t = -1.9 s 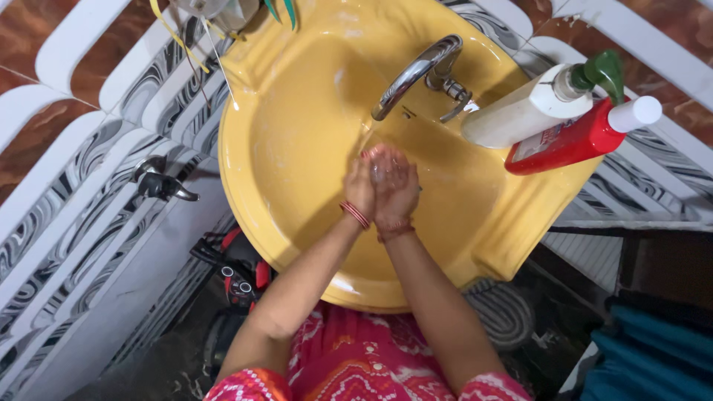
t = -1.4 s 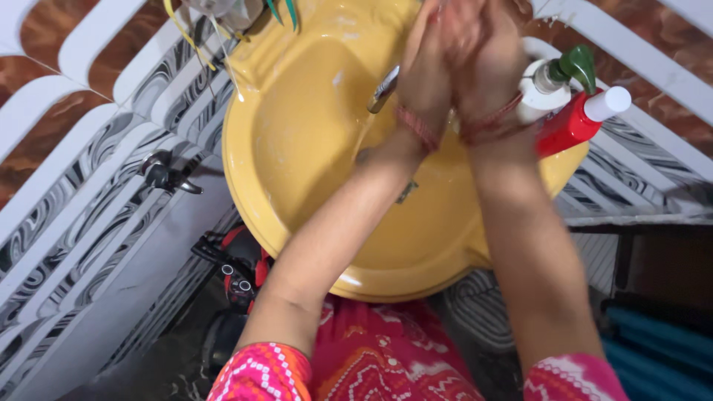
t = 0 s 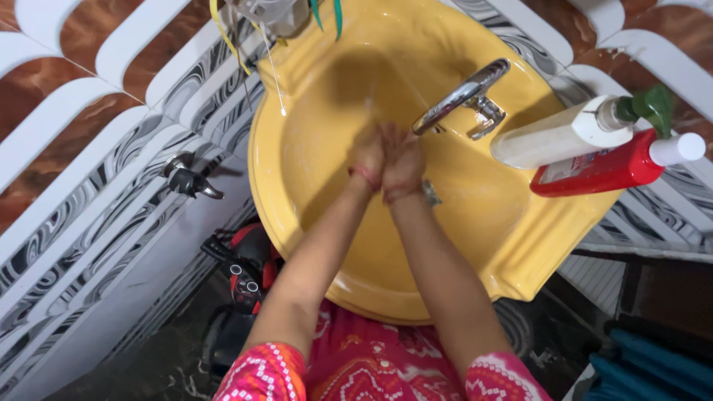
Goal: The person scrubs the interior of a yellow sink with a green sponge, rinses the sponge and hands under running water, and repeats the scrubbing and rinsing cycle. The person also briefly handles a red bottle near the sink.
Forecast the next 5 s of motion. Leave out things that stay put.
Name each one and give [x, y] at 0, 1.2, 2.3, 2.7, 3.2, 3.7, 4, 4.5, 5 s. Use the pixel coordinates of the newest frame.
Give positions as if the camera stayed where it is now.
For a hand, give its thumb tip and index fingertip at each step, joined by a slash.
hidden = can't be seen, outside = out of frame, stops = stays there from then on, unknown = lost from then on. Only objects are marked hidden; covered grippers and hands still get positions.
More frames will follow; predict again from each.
left hand: [378, 118]/[394, 114] [381, 130]/[402, 127] [361, 121]/[384, 120] [387, 130]/[410, 134] [393, 128]/[411, 131] [383, 125]/[403, 124] [323, 100]/[332, 81] [405, 123]/[428, 126] [394, 132]/[416, 132]
right hand: [415, 129]/[404, 128] [440, 148]/[422, 135] [421, 140]/[402, 127] [445, 150]/[426, 140] [448, 149]/[424, 138] [430, 140]/[407, 137] [373, 86]/[355, 70] [465, 146]/[439, 135] [453, 150]/[430, 139]

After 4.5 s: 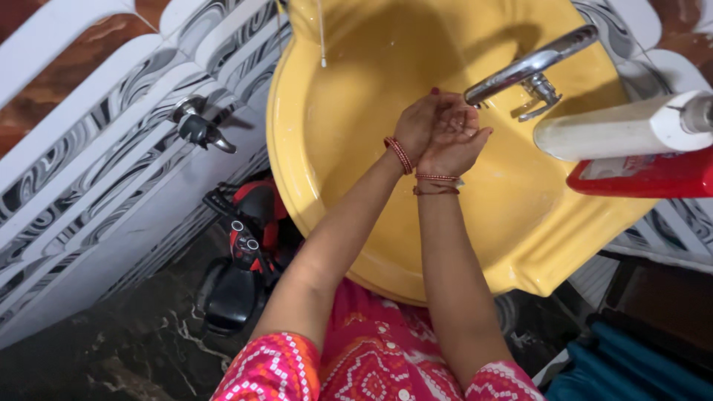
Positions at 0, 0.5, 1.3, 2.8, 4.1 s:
green scouring sponge: [457, 183] [457, 183] hidden [439, 178] [409, 134]
left hand: [435, 94]/[458, 102] [420, 102]/[442, 107] [432, 3]/outside [384, 156]/[383, 143] [402, 181]/[395, 164]
right hand: [493, 129]/[468, 113] [479, 131]/[456, 116] [475, 20]/outside [404, 156]/[408, 155] [412, 106]/[412, 124]

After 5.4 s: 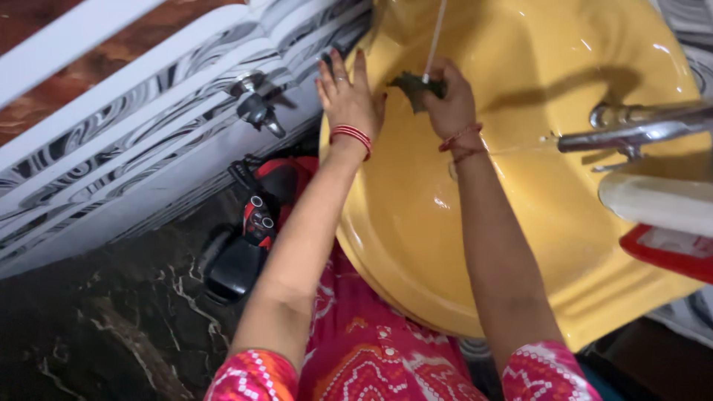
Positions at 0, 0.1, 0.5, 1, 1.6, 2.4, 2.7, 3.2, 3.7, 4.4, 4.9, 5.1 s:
green scouring sponge: [418, 89] [409, 65] [393, 42] [387, 40] [393, 45] [383, 40] [378, 38] [381, 44] [389, 49] [411, 114] [391, 93] [388, 81]
left hand: [383, 96]/[355, 49] [387, 99]/[357, 52] [389, 101]/[359, 56] [387, 104]/[358, 57] [391, 104]/[357, 55] [386, 106]/[354, 53] [387, 106]/[352, 52] [384, 107]/[351, 53] [386, 106]/[350, 51] [378, 91]/[345, 43] [359, 83]/[332, 48] [369, 90]/[343, 52]
right hand: [425, 93]/[426, 74] [412, 71]/[414, 53] [398, 48]/outside [395, 49]/[408, 8] [389, 39]/[382, 0] [392, 46]/[393, 2] [387, 47]/outside [390, 49]/[387, 3] [397, 51]/[397, 13] [409, 107]/[413, 91] [392, 86]/[400, 73] [370, 53]/[364, 42]

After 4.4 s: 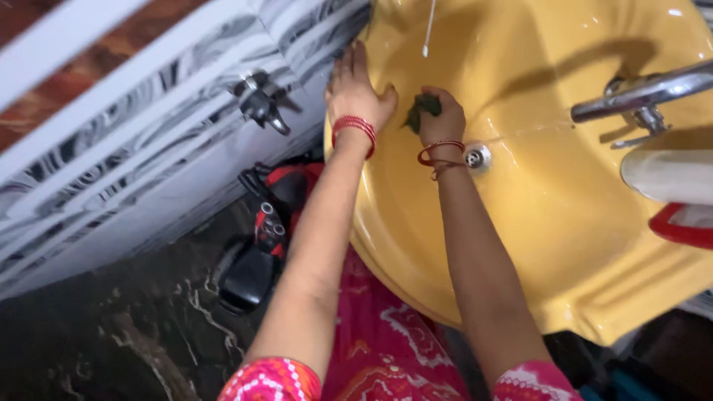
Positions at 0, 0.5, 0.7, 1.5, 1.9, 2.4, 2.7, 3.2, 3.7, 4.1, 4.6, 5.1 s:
green scouring sponge: [423, 110] [403, 89] [400, 76] [389, 26] [407, 134] [388, 189] [485, 287] [557, 279] [553, 271] [548, 261] [527, 261] [552, 276]
left hand: [390, 87]/[355, 40] [370, 80]/[342, 46] [380, 87]/[353, 50] [374, 98]/[342, 67] [343, 143]/[301, 132] [374, 163]/[356, 120] [464, 259]/[465, 222] [502, 299]/[518, 248] [482, 295]/[510, 251] [476, 289]/[506, 251] [473, 294]/[493, 259] [477, 303]/[498, 265]
right hand: [421, 103]/[425, 86] [404, 82]/[411, 68] [380, 49]/[374, 38] [349, 37]/[341, 13] [408, 127]/[408, 112] [408, 193]/[402, 172] [480, 297]/[505, 283] [558, 281]/[603, 278] [552, 267]/[602, 263] [547, 261]/[607, 258] [532, 261]/[579, 293] [551, 271]/[597, 293]

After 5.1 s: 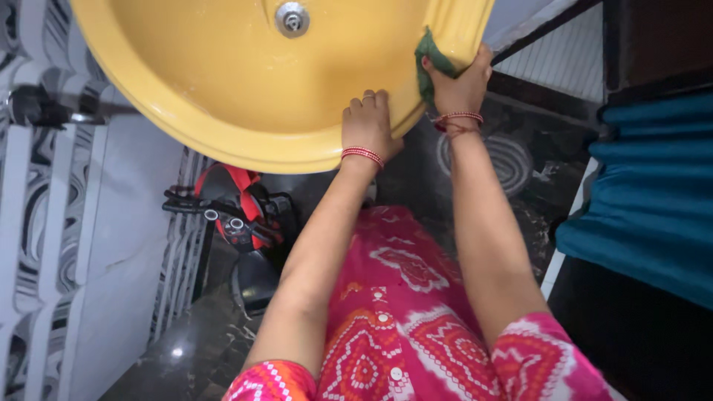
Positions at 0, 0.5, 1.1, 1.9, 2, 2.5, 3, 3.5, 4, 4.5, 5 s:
green scouring sponge: [432, 65] [471, 75] [472, 66] [442, 51] [441, 40] [446, 13] [442, 62] outside [425, 36] [427, 48] [423, 41]
left hand: [395, 142]/[379, 98] [405, 139]/[393, 86] [410, 138]/[396, 87] [410, 133]/[399, 85] [410, 134]/[401, 86] [409, 130]/[399, 92] [409, 137]/[399, 91] [409, 136]/[393, 91] [405, 127]/[397, 83] [406, 133]/[398, 88] [411, 135]/[396, 90]
right hand: [427, 61]/[473, 42] [464, 80]/[478, 56] [467, 75]/[482, 52] [437, 56]/[499, 13] [440, 41]/[496, 3] [446, 26]/outside [439, 67]/[502, 12] outside [435, 51]/[438, 43] [448, 53]/[440, 50] [436, 51]/[440, 48]

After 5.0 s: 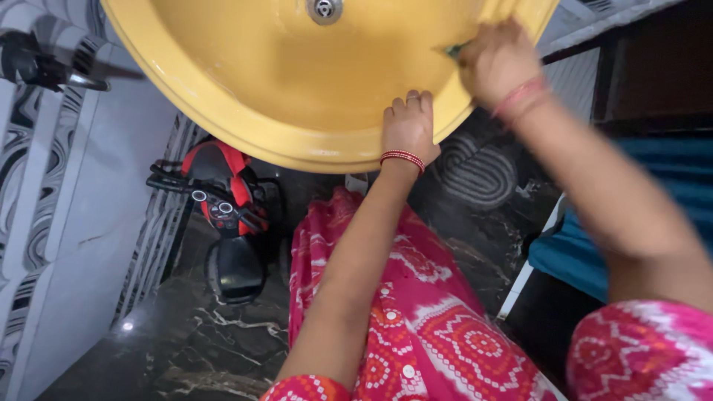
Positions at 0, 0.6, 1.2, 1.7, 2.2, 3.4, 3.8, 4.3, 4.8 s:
green scouring sponge: [458, 51] [444, 90] [459, 72] [465, 71] [500, 100] [327, 142] outside outside outside
left hand: [429, 143]/[422, 95] [423, 141]/[413, 102] [421, 146]/[415, 106] [425, 152]/[414, 104] [426, 146]/[421, 102] [306, 180]/[261, 127] [194, 87]/[104, 52] [186, 67]/[84, 12] [182, 68]/[85, 10]
right hand: [469, 63]/[473, 62] [443, 124]/[443, 96] [459, 103]/[456, 82] [473, 110]/[463, 80] [455, 116]/[498, 99] [335, 142]/[319, 127] outside outside outside

